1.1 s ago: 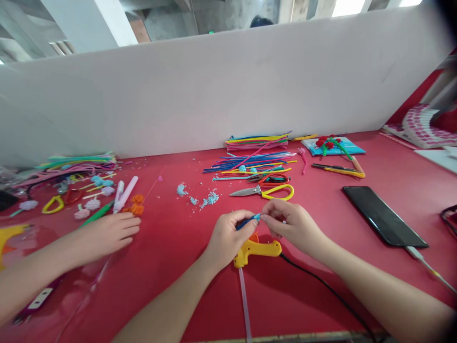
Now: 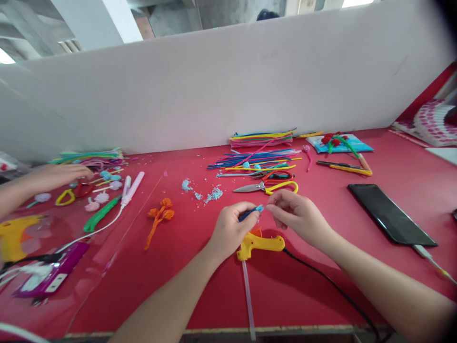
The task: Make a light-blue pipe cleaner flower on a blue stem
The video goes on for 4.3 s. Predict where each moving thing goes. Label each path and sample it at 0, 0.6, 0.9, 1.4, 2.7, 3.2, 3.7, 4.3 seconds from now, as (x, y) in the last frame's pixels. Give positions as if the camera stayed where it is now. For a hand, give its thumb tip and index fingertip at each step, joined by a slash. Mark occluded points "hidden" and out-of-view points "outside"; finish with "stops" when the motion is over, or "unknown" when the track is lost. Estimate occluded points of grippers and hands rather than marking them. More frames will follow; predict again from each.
blue pipe cleaner stem with light-blue flower head: (251, 212) (247, 211) (251, 214) (245, 211) (243, 205) (246, 211) (250, 213) (233, 194)
yellow hot glue gun: (256, 244) (256, 244) (256, 244) (256, 244) (256, 244) (256, 244) (256, 244) (242, 235)
orange pipe cleaner flower sprig: (160, 216) (159, 216) (157, 222) (191, 166) (305, 154) stops
left hand: (259, 213)/(260, 217) (250, 210)/(254, 210) (252, 214)/(255, 215) (250, 208)/(252, 206) (247, 206)/(247, 205) (252, 211)/(254, 213) (257, 214)/(260, 218) (238, 196)/(239, 198)
right hand: (270, 207)/(271, 210) (135, 267)/(135, 268) (155, 252)/(155, 252) (226, 184)/(216, 178) (277, 190)/(275, 189) (257, 216)/(259, 219) (264, 208)/(267, 212) (260, 245)/(251, 238)

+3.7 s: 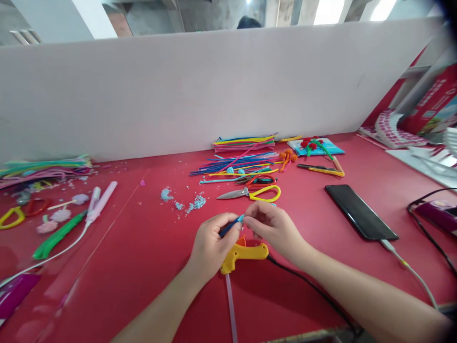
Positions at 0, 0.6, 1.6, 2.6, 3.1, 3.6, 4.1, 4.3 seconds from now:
blue pipe cleaner stem with light-blue flower head: (232, 224) (215, 204) (222, 210) (222, 210) (222, 210) (222, 209) (216, 205) (222, 208)
yellow hot glue gun: (239, 253) (225, 247) (260, 213) (260, 213) (260, 213) (259, 213) (233, 245) (231, 246)
left hand: (239, 225)/(243, 228) (219, 207)/(221, 208) (221, 212)/(225, 225) (220, 212)/(223, 225) (219, 211)/(223, 225) (220, 212)/(223, 225) (215, 209)/(220, 220) (221, 212)/(226, 222)
right hand: (246, 218)/(249, 221) (245, 256)/(236, 249) (255, 225)/(257, 234) unknown

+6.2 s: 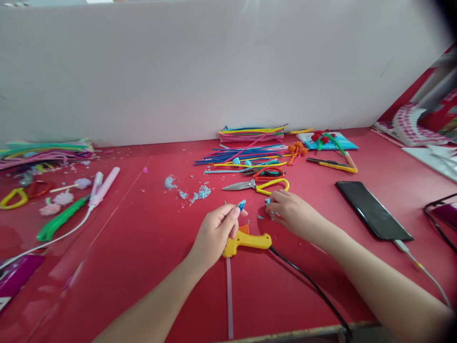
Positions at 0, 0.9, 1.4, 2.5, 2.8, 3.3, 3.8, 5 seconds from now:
blue pipe cleaner stem with light-blue flower head: (241, 207) (250, 219) (250, 220) (244, 221) (245, 223) (245, 224) (246, 224) (217, 211)
yellow hot glue gun: (242, 241) (242, 241) (242, 241) (242, 241) (242, 241) (242, 241) (242, 241) (242, 229)
small light-blue pipe cleaner petal: (268, 202) (257, 218) (254, 217) (252, 217) (254, 218) (253, 220) (252, 219) hidden
left hand: (239, 211)/(238, 230) (250, 219)/(247, 236) (251, 220)/(247, 240) (251, 223)/(253, 231) (252, 225)/(253, 234) (252, 226)/(252, 234) (250, 227)/(250, 235) (222, 201)/(230, 210)
right hand: (274, 214)/(270, 216) (261, 214)/(262, 219) (259, 216)/(263, 221) (266, 215)/(266, 214) (262, 222)/(262, 220) (260, 221)/(262, 223) (260, 222)/(261, 225) (260, 237)/(250, 228)

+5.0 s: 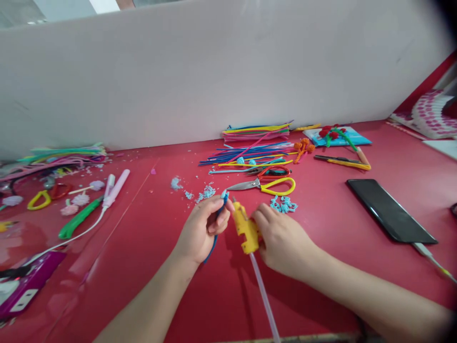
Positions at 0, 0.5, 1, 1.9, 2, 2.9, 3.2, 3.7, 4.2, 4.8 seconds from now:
blue pipe cleaner stem with light-blue flower head: (220, 212) (222, 210) (229, 211) (228, 212) (228, 212) (229, 212) (226, 209) (238, 206) (243, 208) (244, 222)
yellow hot glue gun: (246, 230) (274, 207) (277, 204) (274, 206) (274, 206) (272, 206) (272, 206) (242, 237) (252, 240) (252, 240)
small light-blue pipe cleaner petal: hidden hidden hidden hidden hidden hidden hidden hidden (275, 200) (263, 216)
left hand: (224, 201)/(233, 210) (226, 199)/(232, 208) (232, 202)/(241, 212) (232, 202)/(239, 213) (231, 203)/(240, 213) (231, 203)/(240, 213) (229, 200)/(238, 210) (239, 206)/(247, 214) (243, 209)/(246, 219) (248, 213)/(255, 218)
right hand: (265, 238)/(255, 228) (273, 220)/(271, 228) (275, 215)/(283, 235) (272, 216)/(280, 234) (272, 216)/(279, 233) (272, 215)/(282, 233) (269, 217)/(277, 224) (254, 237)/(250, 227) (281, 212)/(279, 218) (269, 218)/(269, 217)

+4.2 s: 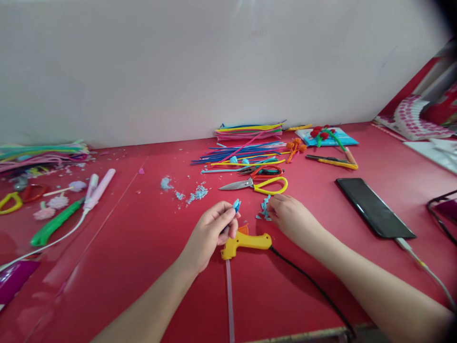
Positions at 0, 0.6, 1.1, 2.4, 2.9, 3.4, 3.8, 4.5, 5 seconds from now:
blue pipe cleaner stem with light-blue flower head: (235, 209) (236, 224) (237, 224) (239, 223) (238, 225) (239, 226) (241, 227) (240, 227) (228, 215)
small light-blue pipe cleaner petal: (268, 200) (256, 216) (255, 212) (249, 217) (249, 220) (249, 221) (250, 224) (249, 223) hidden
left hand: (235, 210)/(238, 220) (240, 214)/(248, 219) (241, 214)/(247, 224) (248, 223)/(250, 230) (249, 226)/(248, 232) (245, 228)/(246, 233) (243, 231)/(247, 231) (245, 230)/(247, 233) (229, 213)/(230, 227)
right hand: (274, 212)/(271, 218) (261, 218)/(262, 218) (260, 209)/(257, 210) (256, 218)/(254, 219) (257, 219)/(256, 224) (259, 222)/(257, 226) (260, 227)/(258, 227) (261, 226)/(258, 227) (245, 255)/(245, 234)

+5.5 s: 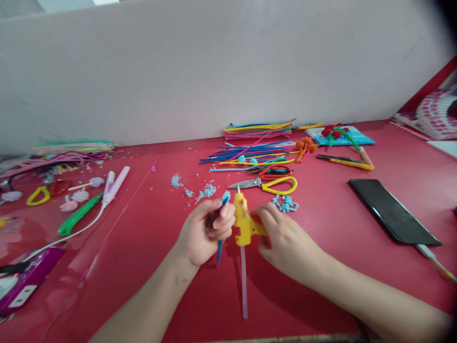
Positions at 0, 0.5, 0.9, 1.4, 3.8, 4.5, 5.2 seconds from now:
blue pipe cleaner stem with light-blue flower head: (221, 210) (222, 211) (226, 210) (226, 210) hidden (223, 191) (236, 199)
yellow hot glue gun: (245, 223) (285, 212) (282, 211) (281, 211) (278, 212) (249, 229) (250, 238)
right hand: (267, 238)/(252, 221) (279, 223)/(273, 230) (276, 222)/(283, 239) (273, 221)/(286, 241) (269, 223)/(281, 240) (264, 242)/(255, 233) (271, 215)/(268, 218)

